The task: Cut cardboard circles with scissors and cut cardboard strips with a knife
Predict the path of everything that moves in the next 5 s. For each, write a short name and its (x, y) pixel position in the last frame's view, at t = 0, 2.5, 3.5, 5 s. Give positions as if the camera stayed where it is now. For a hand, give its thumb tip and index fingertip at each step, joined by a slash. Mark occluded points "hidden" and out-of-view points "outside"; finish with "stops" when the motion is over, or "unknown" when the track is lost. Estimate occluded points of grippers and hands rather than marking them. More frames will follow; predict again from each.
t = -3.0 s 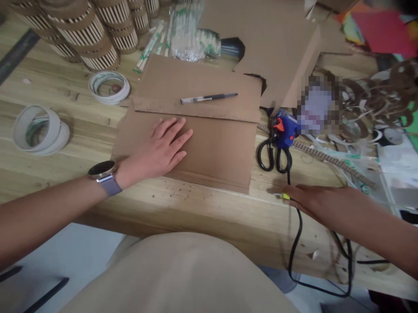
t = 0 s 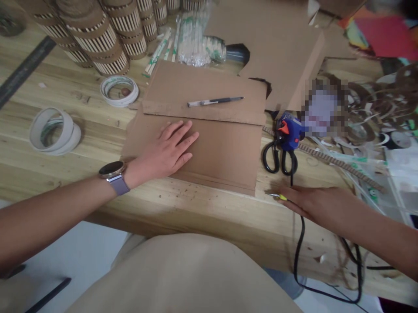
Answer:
yellow and black utility knife: (283, 198) hidden (199, 174) (204, 178)

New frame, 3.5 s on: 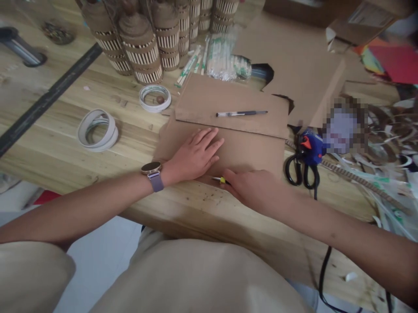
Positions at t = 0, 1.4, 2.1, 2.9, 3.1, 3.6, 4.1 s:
yellow and black utility knife: (224, 181) (228, 185) (278, 202) (247, 189) (236, 185) (213, 180) (209, 179)
creased brown cardboard sheet: (227, 136) (227, 136) (227, 136) (237, 138) stops
left hand: (216, 157)/(221, 141) (216, 157)/(221, 141) (215, 157)/(220, 142) (222, 156)/(228, 141) (207, 157)/(212, 138) (207, 160)/(212, 143) (207, 160)/(212, 143)
right hand: (224, 185)/(230, 184) (252, 186)/(236, 188) (297, 201)/(271, 194) (250, 193)/(252, 192) (237, 188)/(241, 187) (218, 181)/(221, 183) (223, 181)/(217, 183)

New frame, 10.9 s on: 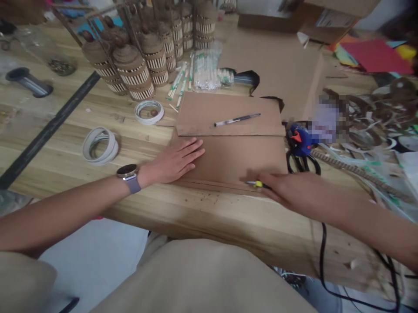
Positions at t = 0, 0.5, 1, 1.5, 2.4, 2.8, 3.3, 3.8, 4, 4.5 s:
yellow and black utility knife: (260, 184) (192, 180) (189, 180) (189, 181) (241, 180) (188, 179) (189, 180) (183, 180) (187, 181) (233, 186)
right hand: (258, 187)/(256, 182) (196, 182)/(200, 180) (201, 180)/(197, 179) (206, 178)/(200, 183) (235, 185)/(225, 182) (190, 183)/(195, 182) (192, 183)/(195, 181) (201, 181)/(192, 177) (206, 180)/(198, 181) (237, 185)/(230, 186)

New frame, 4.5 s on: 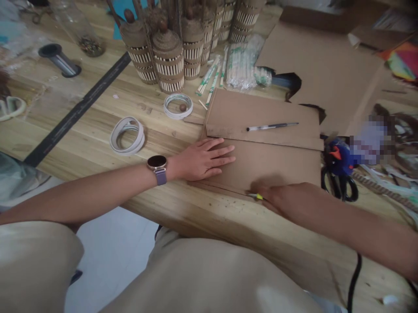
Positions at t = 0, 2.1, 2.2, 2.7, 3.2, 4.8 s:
yellow and black utility knife: (259, 197) hidden (246, 185) (200, 179) (197, 179) hidden

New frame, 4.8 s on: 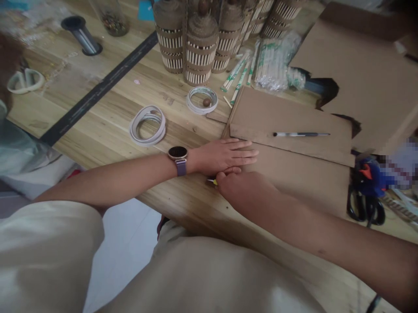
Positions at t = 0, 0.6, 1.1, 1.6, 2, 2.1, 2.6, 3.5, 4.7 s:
yellow and black utility knife: hidden (247, 187) (215, 181) (229, 187) (257, 199) (269, 205) (278, 190) (295, 161) outside
creased brown cardboard sheet: (286, 155) (286, 155) (286, 155) (286, 155) (286, 155) (286, 155) (286, 155) (286, 155) (338, 137)
left hand: (239, 170)/(255, 163) (240, 171)/(254, 162) (240, 168)/(253, 160) (238, 171)/(253, 161) (239, 170)/(253, 161) (238, 170)/(253, 161) (236, 168)/(253, 160) (239, 195)/(248, 193) (331, 162)/(312, 157)

